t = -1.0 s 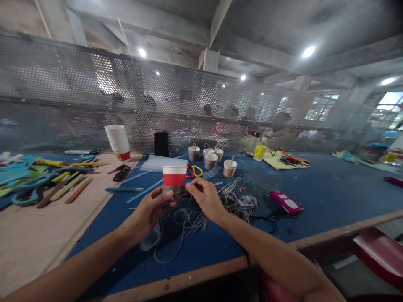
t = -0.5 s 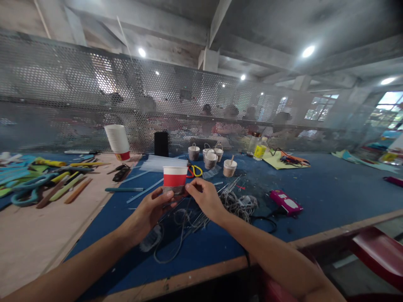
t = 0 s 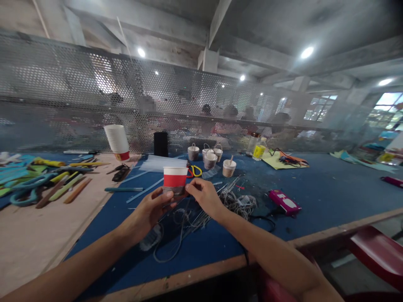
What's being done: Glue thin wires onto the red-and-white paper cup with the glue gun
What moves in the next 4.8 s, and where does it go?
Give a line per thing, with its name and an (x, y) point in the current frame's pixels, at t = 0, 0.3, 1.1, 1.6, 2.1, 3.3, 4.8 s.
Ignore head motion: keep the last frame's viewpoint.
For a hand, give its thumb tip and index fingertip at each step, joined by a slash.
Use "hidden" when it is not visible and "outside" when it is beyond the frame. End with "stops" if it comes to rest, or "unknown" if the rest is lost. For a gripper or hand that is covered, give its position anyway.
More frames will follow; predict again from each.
red-and-white paper cup: (175, 180) (175, 179) (169, 176) (166, 176) (162, 176) (160, 176) (160, 172)
left hand: (173, 192)/(179, 186) (175, 191)/(180, 185) (168, 188)/(171, 186) (170, 189)/(169, 185) (166, 187)/(166, 184) (164, 187)/(160, 185) (163, 186)/(161, 181)
right hand: (186, 186)/(187, 193) (185, 185)/(187, 192) (177, 182)/(180, 190) (180, 185)/(180, 191) (172, 202)/(174, 203) (201, 185)/(210, 192) (182, 196)/(185, 194)

